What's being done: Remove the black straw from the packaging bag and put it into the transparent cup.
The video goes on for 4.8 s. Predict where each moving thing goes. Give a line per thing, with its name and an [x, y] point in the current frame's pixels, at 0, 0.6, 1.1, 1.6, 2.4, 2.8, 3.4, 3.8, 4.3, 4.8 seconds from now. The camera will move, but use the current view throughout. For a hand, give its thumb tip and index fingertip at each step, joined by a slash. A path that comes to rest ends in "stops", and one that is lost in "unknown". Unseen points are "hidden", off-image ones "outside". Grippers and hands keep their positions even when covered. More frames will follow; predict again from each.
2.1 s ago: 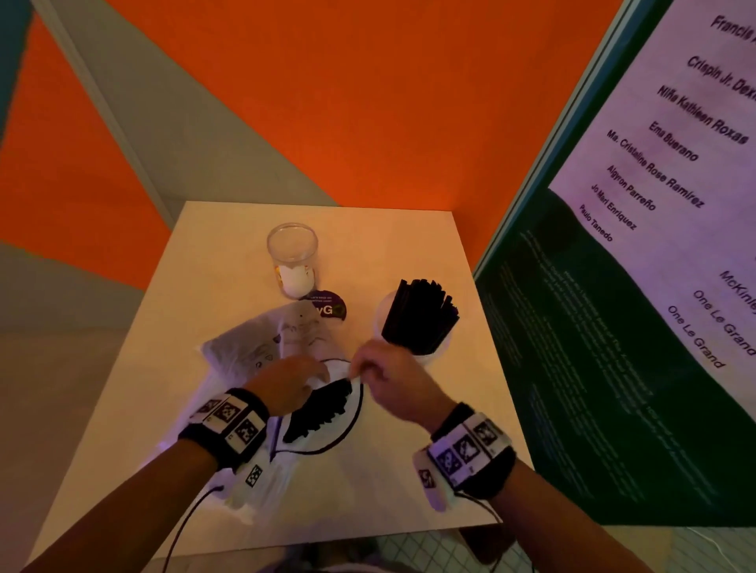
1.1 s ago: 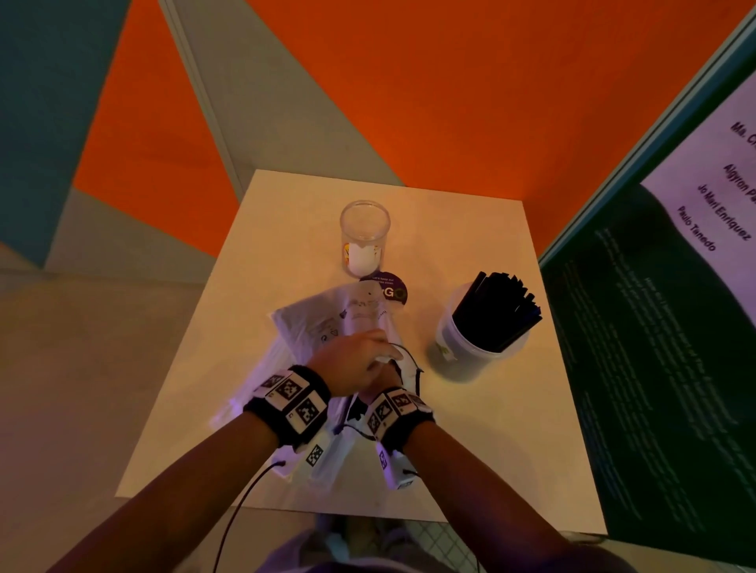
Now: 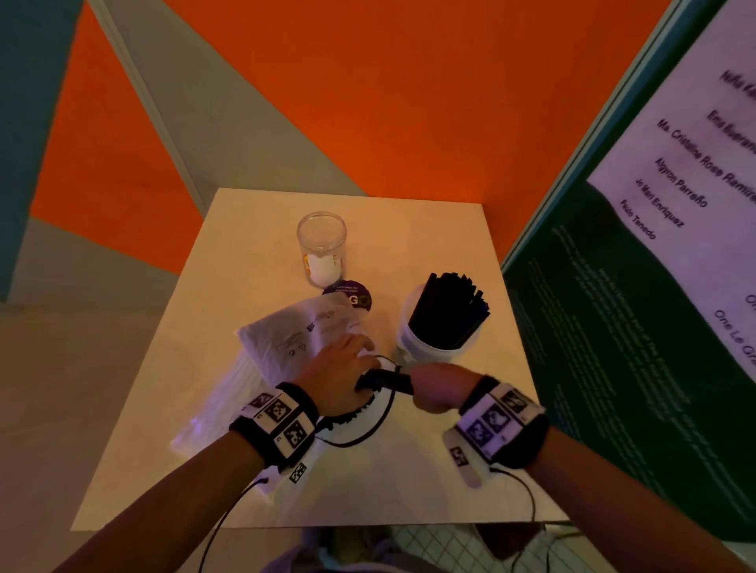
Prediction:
clear plastic packaging bag of black straws: [310, 354] [327, 341] [327, 341] [327, 341] [300, 345] [286, 344] [295, 346] [314, 352] [335, 348] [335, 348]
bunch of black straws: [385, 380] [449, 342] [470, 295] [493, 300] hidden hidden hidden hidden hidden hidden
bunch of black straws: hidden hidden hidden hidden hidden hidden hidden [421, 391] [461, 347] [465, 312]
left hand: [374, 388]/[383, 363] [422, 359]/[430, 354] [465, 321]/[468, 305] [403, 371]/[402, 338] [338, 370]/[354, 363] [336, 368]/[354, 364] [345, 369]/[361, 367] [395, 411]/[403, 361] [416, 360]/[425, 351] [439, 336]/[443, 339]
right hand: [422, 391]/[425, 404] [506, 274]/[466, 300] [473, 286]/[488, 255] [495, 276]/[496, 260] [333, 392]/[331, 400] unknown

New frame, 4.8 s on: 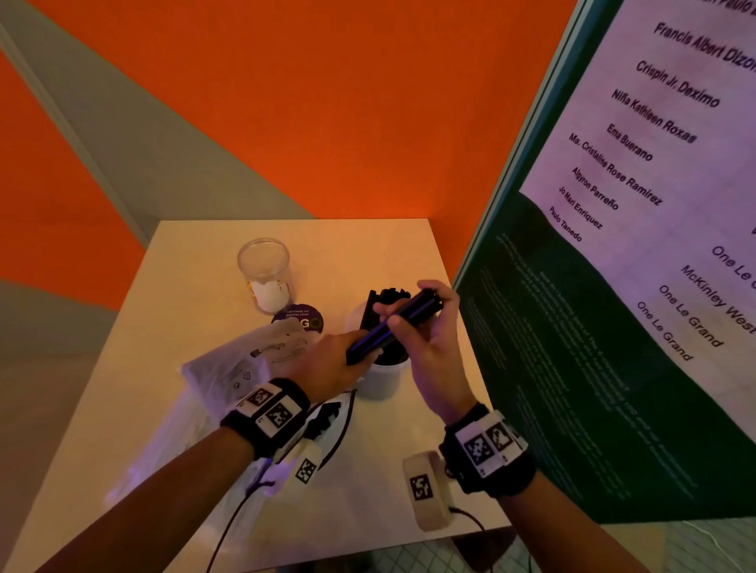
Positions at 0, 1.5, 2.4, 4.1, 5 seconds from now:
clear plastic packaging bag of black straws: [262, 372] [262, 372] [262, 372] [234, 386] [264, 378]
left hand: [376, 353]/[378, 356] [380, 332]/[375, 289] [349, 369]/[333, 328] [290, 397]/[302, 373] [376, 404]/[383, 396]
right hand: [391, 322]/[412, 288] [377, 325]/[392, 291] [423, 401]/[423, 387] [277, 436]/[297, 394] [412, 396]/[433, 403]

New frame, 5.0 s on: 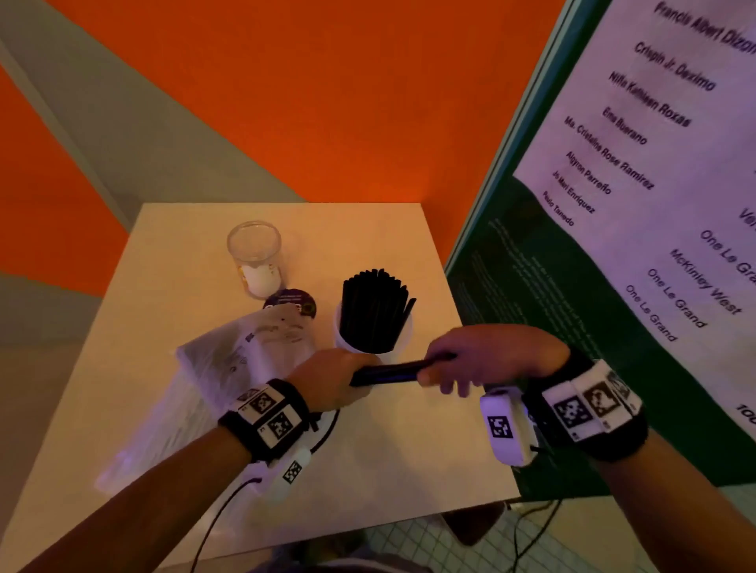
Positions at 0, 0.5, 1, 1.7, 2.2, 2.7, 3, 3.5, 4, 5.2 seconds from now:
clear plastic packaging bag of black straws: [260, 364] [260, 364] [260, 364] [252, 371] [225, 366] [225, 365] [231, 367] [252, 369] [263, 363] [263, 363]
bunch of black straws: [396, 372] [390, 307] [428, 283] hidden hidden hidden hidden hidden hidden hidden
bunch of black straws: hidden hidden hidden hidden hidden hidden hidden [353, 396] [392, 361] [404, 292]
left hand: [374, 385]/[381, 378] [374, 332]/[382, 333] [360, 347]/[340, 296] [284, 389]/[295, 363] [277, 385]/[287, 357] [275, 383]/[287, 356] [281, 383]/[292, 357] [341, 423]/[348, 363] [365, 373]/[366, 368] [363, 342]/[335, 269]
right hand: [412, 376]/[432, 383] [427, 275]/[422, 256] [428, 264]/[449, 223] [317, 396]/[302, 403] [274, 406]/[281, 391] [276, 403]/[288, 386] [277, 394]/[281, 385] [384, 409]/[398, 411] [432, 290]/[412, 312] [399, 264]/[396, 260]

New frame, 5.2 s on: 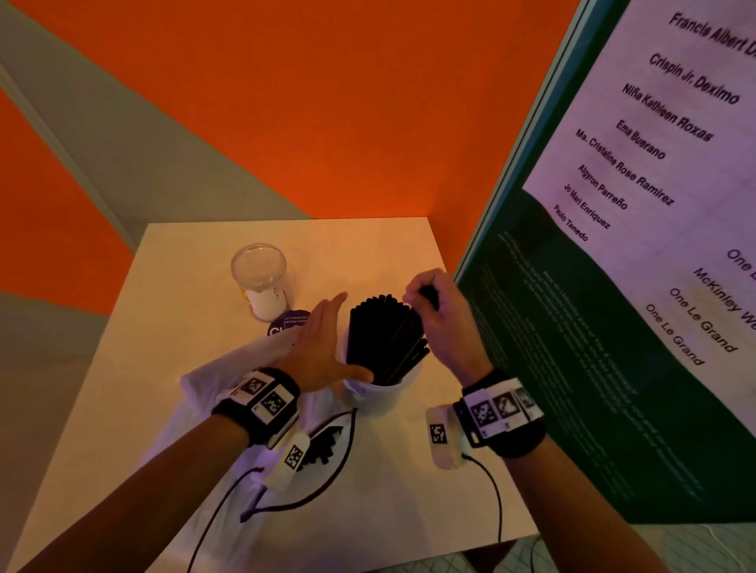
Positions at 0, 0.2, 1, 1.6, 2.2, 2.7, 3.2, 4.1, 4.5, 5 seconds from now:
clear plastic packaging bag of black straws: [266, 408] [266, 408] [266, 408] [266, 408] [244, 405] [219, 413] [223, 408] [275, 413] stops
bunch of black straws: hidden hidden hidden hidden hidden hidden hidden [415, 414] [396, 394] [443, 322]
left hand: [373, 375]/[342, 296] [371, 380]/[340, 300] [384, 359]/[382, 295] [369, 343]/[352, 287] [295, 413]/[305, 394] [285, 421]/[298, 402] [294, 415]/[305, 399] [382, 425]/[382, 421] [378, 412]/[378, 405] [391, 375]/[372, 315]
right hand: [409, 295]/[406, 292] [409, 318]/[425, 280] [384, 356]/[394, 309] [405, 367]/[417, 323] [288, 446]/[291, 464] [306, 438]/[311, 434] [311, 434]/[326, 434] [442, 377]/[436, 391] [447, 343]/[403, 353] [446, 309]/[468, 280]

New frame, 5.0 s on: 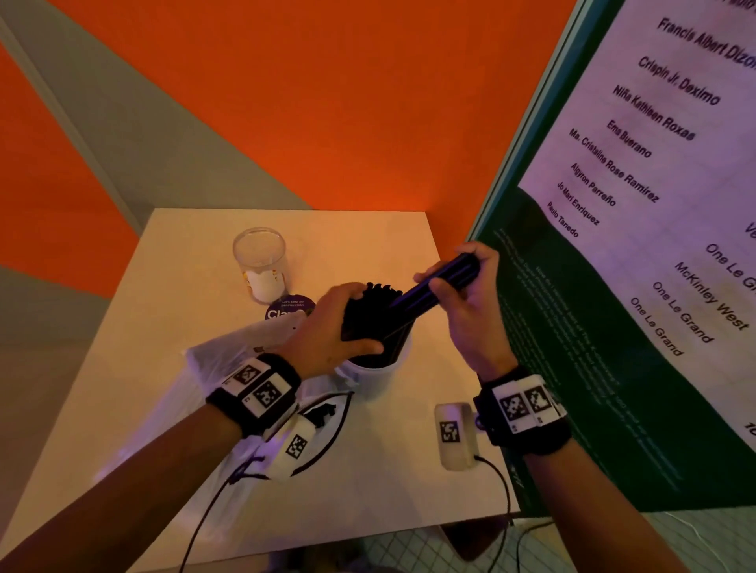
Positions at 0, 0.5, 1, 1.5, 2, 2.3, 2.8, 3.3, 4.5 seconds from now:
clear plastic packaging bag of black straws: [266, 378] [267, 385] [238, 372] [227, 374] [238, 370] [252, 373] [270, 376] stops
bunch of black straws: hidden hidden hidden hidden hidden [337, 416] [396, 389] [361, 371] hidden
left hand: [379, 346]/[364, 291] [310, 423]/[306, 373] [286, 390]/[290, 386] [277, 391]/[289, 374] [287, 387]/[297, 374] [310, 390]/[309, 382] [405, 417]/[409, 358] [357, 378]/[360, 364] [369, 372]/[339, 292]
right hand: [431, 282]/[451, 254] [408, 309]/[412, 282] [278, 405]/[279, 402] [275, 418]/[287, 398] [282, 417]/[280, 426] [366, 441]/[366, 446] [428, 392]/[417, 383] [405, 313]/[359, 339] [397, 354]/[437, 289]

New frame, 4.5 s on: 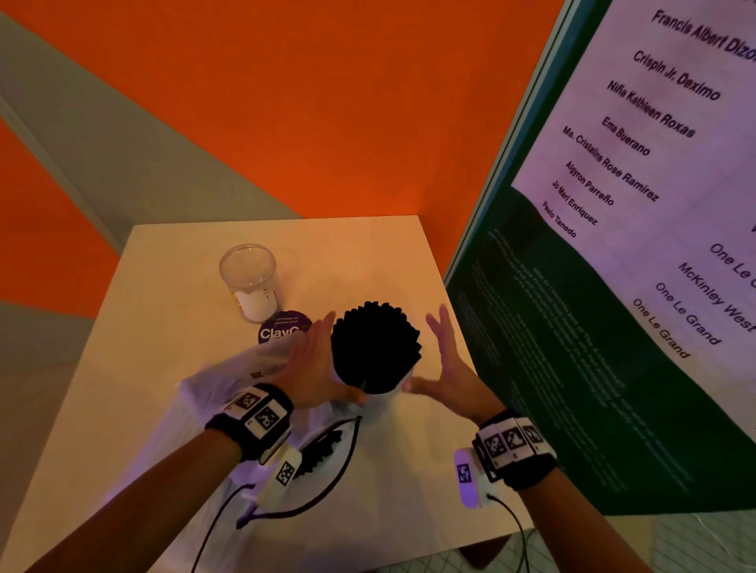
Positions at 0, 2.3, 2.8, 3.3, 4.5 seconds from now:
clear plastic packaging bag of black straws: [266, 408] [239, 420] [237, 422] [250, 417] [278, 423]
left hand: [371, 400]/[333, 312] [291, 427]/[303, 399] [291, 433]/[304, 409] [308, 431]/[320, 409] [351, 401]/[354, 394]
right hand: [400, 383]/[438, 307] [278, 438]/[279, 412] unknown

